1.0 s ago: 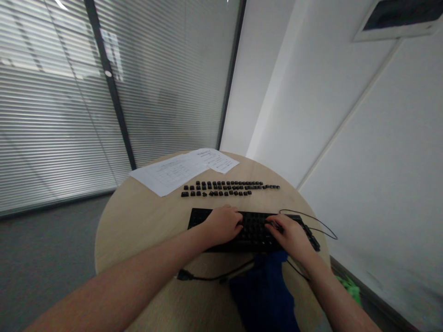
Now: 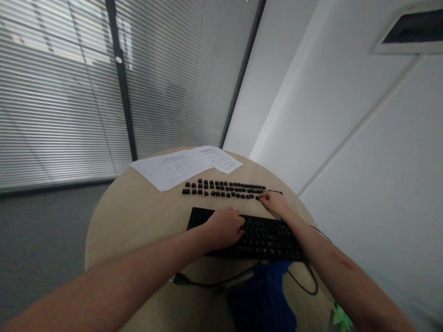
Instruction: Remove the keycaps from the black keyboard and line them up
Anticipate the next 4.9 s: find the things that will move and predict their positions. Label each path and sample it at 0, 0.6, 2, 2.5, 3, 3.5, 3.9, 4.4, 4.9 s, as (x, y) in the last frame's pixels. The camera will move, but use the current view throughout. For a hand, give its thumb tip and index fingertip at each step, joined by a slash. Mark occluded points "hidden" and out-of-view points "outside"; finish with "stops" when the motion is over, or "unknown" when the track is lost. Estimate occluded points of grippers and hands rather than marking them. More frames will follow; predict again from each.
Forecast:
left hand: (243, 232)/(238, 229) (244, 232)/(238, 231) (228, 219)/(231, 226) (231, 215)/(238, 222) (228, 218)/(232, 223) (234, 218)/(238, 226) (232, 218)/(236, 224) (247, 220)/(240, 225) (245, 220)/(232, 226)
right hand: (262, 198)/(261, 198) (259, 197)/(258, 196) (295, 221)/(288, 222) (294, 219)/(288, 221) unknown

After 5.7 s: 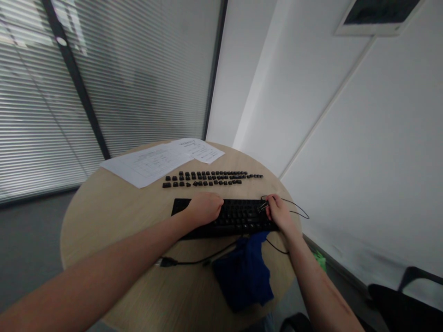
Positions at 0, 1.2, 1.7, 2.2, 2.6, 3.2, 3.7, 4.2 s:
wire keycap puller: (267, 204) (277, 203) (261, 202) (244, 202) (241, 202) (247, 199) (242, 206) (241, 208)
black keycap: hidden (263, 205) (248, 205) (232, 202) (232, 203) (232, 199) (234, 202) (233, 203)
left hand: (219, 206)/(216, 211) (220, 204)/(215, 210) (229, 205)/(225, 204) (228, 206)/(229, 205) (227, 208)/(229, 206) (226, 201)/(227, 197) (229, 205)/(230, 199) (230, 207)/(231, 200)
right hand: (268, 197)/(265, 201) (278, 197)/(275, 201) (261, 197)/(258, 200) (245, 200)/(243, 203) (243, 202)/(238, 204) (253, 196)/(244, 200) (236, 206)/(233, 201) (234, 208)/(231, 203)

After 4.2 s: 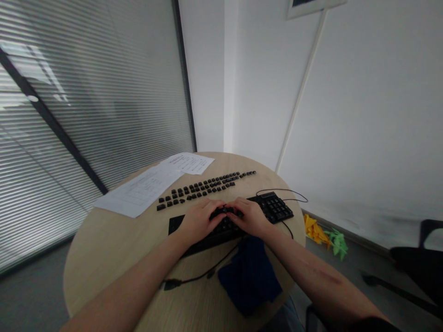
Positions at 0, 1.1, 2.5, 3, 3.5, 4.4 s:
wire keycap puller: (235, 212) hidden hidden (274, 183) (276, 186) (278, 192)
black keycap: (224, 209) (244, 186) (240, 183) stops
left hand: (224, 214)/(224, 207) (217, 210)/(208, 225) (219, 212)/(210, 224) (218, 211)/(209, 223) stops
right hand: (228, 214)/(224, 209) (247, 187)/(248, 188) (244, 182)/(246, 185) (276, 174)/(266, 180) unknown

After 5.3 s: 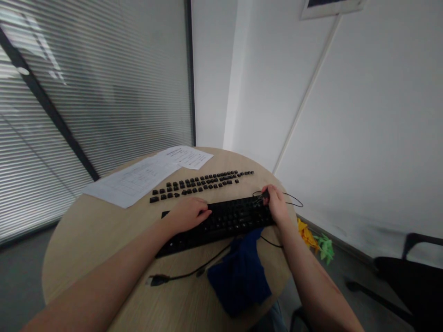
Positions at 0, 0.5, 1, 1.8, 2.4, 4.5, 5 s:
wire keycap puller: (266, 196) (265, 197) (264, 197) (259, 196) (257, 198) hidden (237, 220)
left hand: (210, 211)/(202, 218) (210, 212)/(201, 219) (210, 212)/(202, 218) (211, 213)/(202, 219) (210, 213)/(202, 219) (211, 213)/(203, 219) (226, 217)/(229, 212)

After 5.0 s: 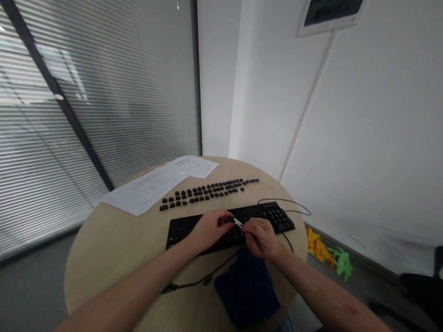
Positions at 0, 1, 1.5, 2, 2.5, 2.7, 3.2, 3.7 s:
wire keycap puller: (243, 227) (244, 220) (245, 227) (259, 201) hidden hidden hidden hidden
black keycap: (230, 219) (230, 216) (235, 223) (249, 199) (249, 187) stops
left hand: (233, 225)/(235, 220) (231, 220)/(233, 219) (234, 228)/(232, 235) (225, 219)/(227, 222) (221, 221)/(223, 226) stops
right hand: (247, 232)/(241, 234) (247, 224)/(237, 218) (239, 228)/(233, 220) (251, 202)/(249, 199) (250, 189)/(249, 188) stops

